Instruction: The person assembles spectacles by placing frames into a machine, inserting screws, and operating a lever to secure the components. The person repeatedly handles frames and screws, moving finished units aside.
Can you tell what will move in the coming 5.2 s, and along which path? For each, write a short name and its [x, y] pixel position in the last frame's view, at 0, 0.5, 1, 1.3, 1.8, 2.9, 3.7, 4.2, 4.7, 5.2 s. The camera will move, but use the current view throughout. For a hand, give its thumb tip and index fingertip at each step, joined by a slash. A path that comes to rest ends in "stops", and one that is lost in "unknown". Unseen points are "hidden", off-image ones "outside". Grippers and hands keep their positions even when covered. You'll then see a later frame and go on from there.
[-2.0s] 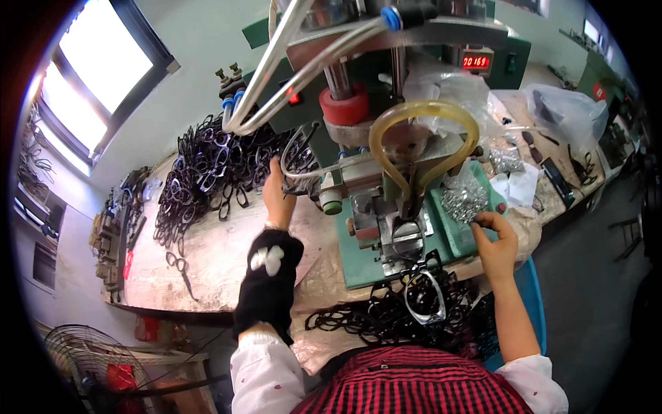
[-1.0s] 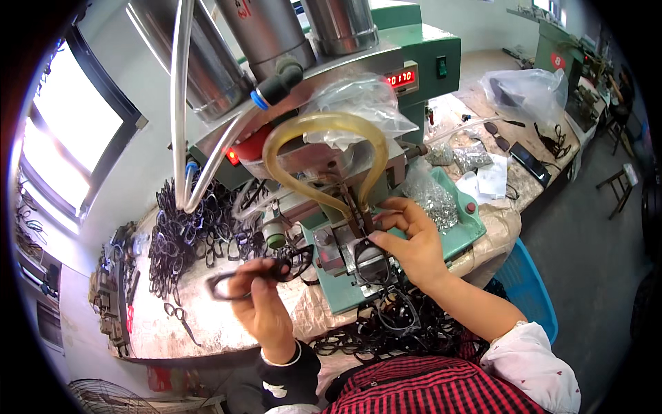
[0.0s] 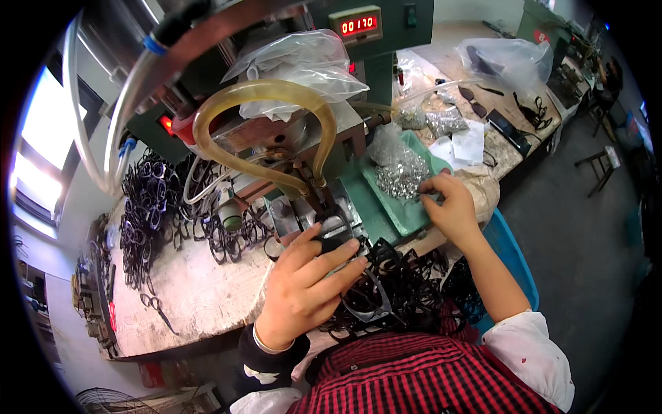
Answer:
black spectacle frame: hidden hidden hidden [215, 248] [241, 254] [354, 268] [351, 268] [351, 268] hidden hidden
black spectacle frame: hidden hidden hidden hidden hidden hidden hidden hidden [200, 237] [348, 266]
small black block: [334, 243] [168, 298] [199, 247] [214, 249] [248, 255] [323, 245] hidden hidden [231, 228] [331, 247]
left hand: [343, 279]/[364, 258] [193, 297]/[185, 293] [230, 258]/[230, 251] [208, 240]/[212, 241] [235, 257]/[235, 249] [339, 283]/[350, 269] [131, 302]/[124, 289] [217, 243]/[217, 235] [204, 251]/[197, 233] [350, 278]/[358, 265]
right hand: [425, 198]/[423, 189] [423, 196]/[423, 188] [462, 212]/[463, 205] [399, 217]/[398, 203] [343, 208]/[350, 175] [433, 206]/[434, 202] [421, 201]/[422, 194] [342, 201]/[344, 172] [339, 216]/[346, 176] [434, 183]/[428, 170]

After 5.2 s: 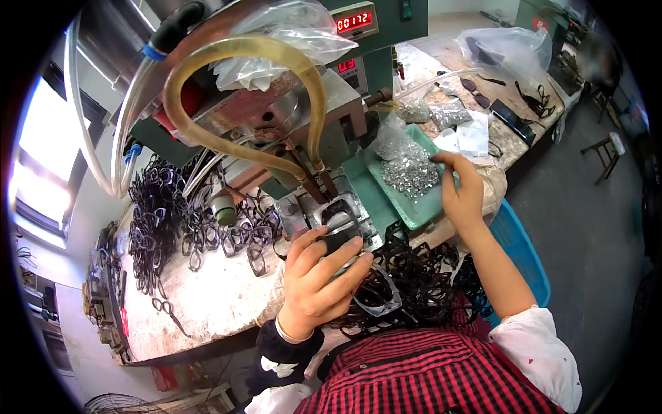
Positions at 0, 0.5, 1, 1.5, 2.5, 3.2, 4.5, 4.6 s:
dark tortoiseshell spectacle frame: hidden hidden hidden [217, 234] [239, 259] [210, 234] [225, 282] [229, 250]
small black block: [340, 240] [331, 251] hidden hidden hidden [241, 226] [247, 267] [253, 239]
left hand: [360, 270]/[368, 257] [369, 284]/[367, 266] [237, 242]/[234, 224] [212, 235]/[218, 226] [244, 258]/[239, 246] [222, 234]/[213, 223] [229, 287]/[222, 272] [233, 259]/[228, 248]
right hand: [441, 174]/[435, 161] [422, 196]/[423, 191] [412, 184]/[412, 176] [413, 202]/[405, 191] [332, 209]/[343, 160] [426, 208]/[429, 203] [392, 199]/[391, 189] [354, 199]/[350, 179]

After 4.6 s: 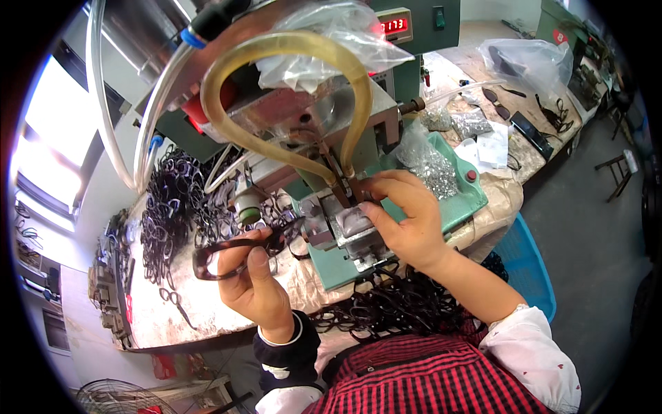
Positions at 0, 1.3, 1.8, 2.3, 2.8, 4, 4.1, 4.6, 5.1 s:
dark tortoiseshell spectacle frame: [248, 252] [379, 272] [377, 267] [376, 263] [376, 263] hidden hidden hidden hidden
black spectacle frame: hidden hidden hidden hidden [259, 243] [377, 271] stops
small black block: [273, 242] [357, 247] [318, 246] [290, 245] [269, 244] [361, 246] [360, 247] hidden hidden
left hand: [251, 261]/[247, 249] [370, 276]/[384, 261] [278, 255]/[282, 244] [252, 213]/[246, 208] [254, 243]/[257, 235] [378, 275]/[390, 263] [382, 285]/[387, 267] [228, 233]/[233, 226] [202, 247]/[200, 242]
right hand: [376, 206]/[374, 186] [446, 210]/[449, 204] [432, 184]/[432, 178] [446, 195]/[447, 187] [369, 203]/[373, 180] [444, 207]/[450, 203] [439, 205]/[445, 200] [430, 187]/[430, 180] [449, 234]/[454, 209]

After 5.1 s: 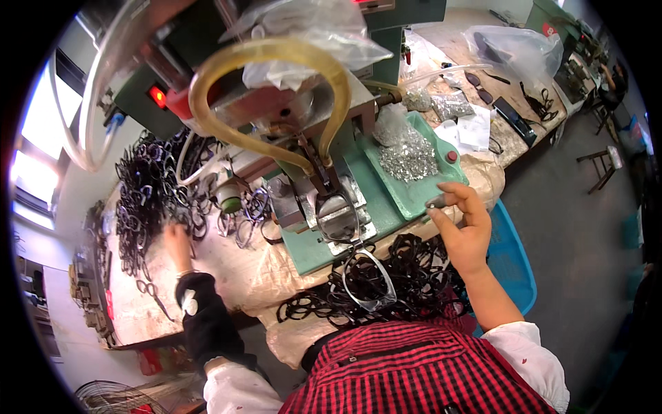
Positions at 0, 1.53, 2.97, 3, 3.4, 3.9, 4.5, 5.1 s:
black spectacle frame: hidden hidden [194, 232] [198, 227] [216, 226] [350, 240] [355, 246] [359, 245]
small black block: hidden [337, 224] hidden hidden [240, 224] [332, 226] [336, 224] [268, 247]
left hand: [179, 228]/[177, 223] [359, 256]/[364, 246] [195, 229]/[203, 230] [195, 225]/[202, 227] [215, 231]/[216, 220] [350, 258]/[358, 247] [351, 258]/[366, 243] [205, 211]/[201, 205]
right hand: [431, 215]/[437, 189] [439, 147]/[433, 136] [425, 200]/[423, 186] [404, 194]/[400, 179] [346, 182]/[355, 141] [407, 187]/[400, 167] [423, 192]/[427, 183] [426, 167]/[424, 160]

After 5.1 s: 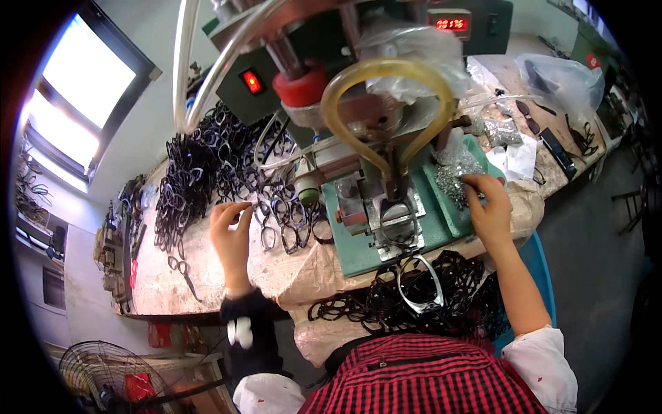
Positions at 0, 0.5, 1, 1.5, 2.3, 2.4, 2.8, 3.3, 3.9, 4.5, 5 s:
black spectacle frame: hidden [275, 256] [277, 228] [393, 256] [406, 255] [406, 255] [406, 255] [406, 255] [406, 255] hidden hidden
black spectacle frame: hidden hidden hidden hidden hidden hidden hidden [275, 219] [272, 251] [409, 253] [407, 255]
small black block: [313, 252] [276, 260] [287, 230] [364, 241] [260, 279] [197, 269] [214, 260] [241, 246] [285, 223] [391, 235] [294, 274]
left hand: [251, 211]/[247, 206] [270, 242]/[270, 242] [262, 232]/[264, 221] [381, 272]/[386, 268] [287, 294]/[289, 295] [222, 272]/[216, 266] [280, 222]/[275, 222] [265, 211]/[268, 207] [264, 263]/[267, 246] [404, 264]/[415, 256] [331, 283]/[324, 271]
right hand: [467, 189]/[467, 181] [479, 224]/[484, 218] [402, 196]/[411, 165] [418, 208]/[413, 169] [472, 204]/[476, 200] [475, 198]/[476, 191] [491, 207]/[491, 200] [423, 194]/[422, 175] [395, 196]/[402, 162] [486, 187]/[492, 167] [480, 204]/[485, 201]

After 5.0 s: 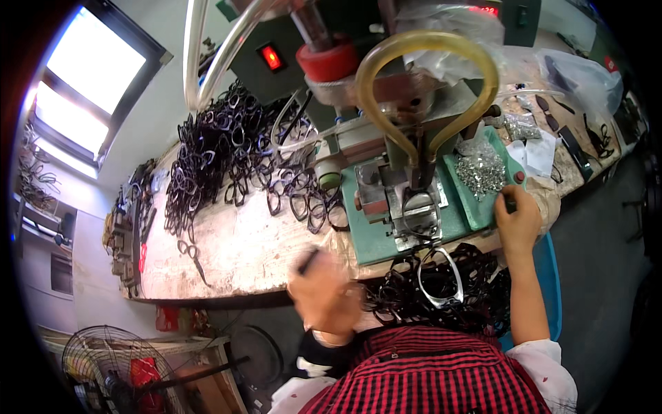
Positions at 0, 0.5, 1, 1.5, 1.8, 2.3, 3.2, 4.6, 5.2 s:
black spectacle frame: hidden hidden [281, 191] [274, 231] [405, 253] [416, 253] [428, 245] hidden hidden
small black block: [308, 261] hidden hidden hidden [387, 236] [412, 223] hidden [410, 223] [411, 223]
left hand: [347, 272]/[340, 260] [286, 203]/[286, 192] [266, 184]/[278, 181] [302, 225]/[297, 197] [399, 276]/[426, 261] [420, 258]/[442, 246] [300, 189]/[296, 187] [422, 259]/[438, 247] [421, 262]/[440, 250]
right hand: [502, 198]/[507, 195] [493, 205]/[497, 193] [433, 178]/[439, 147] [419, 184]/[429, 148] [433, 223]/[435, 164] [491, 205]/[495, 197] [494, 195]/[495, 187] [479, 195]/[478, 175] [488, 206]/[493, 204]

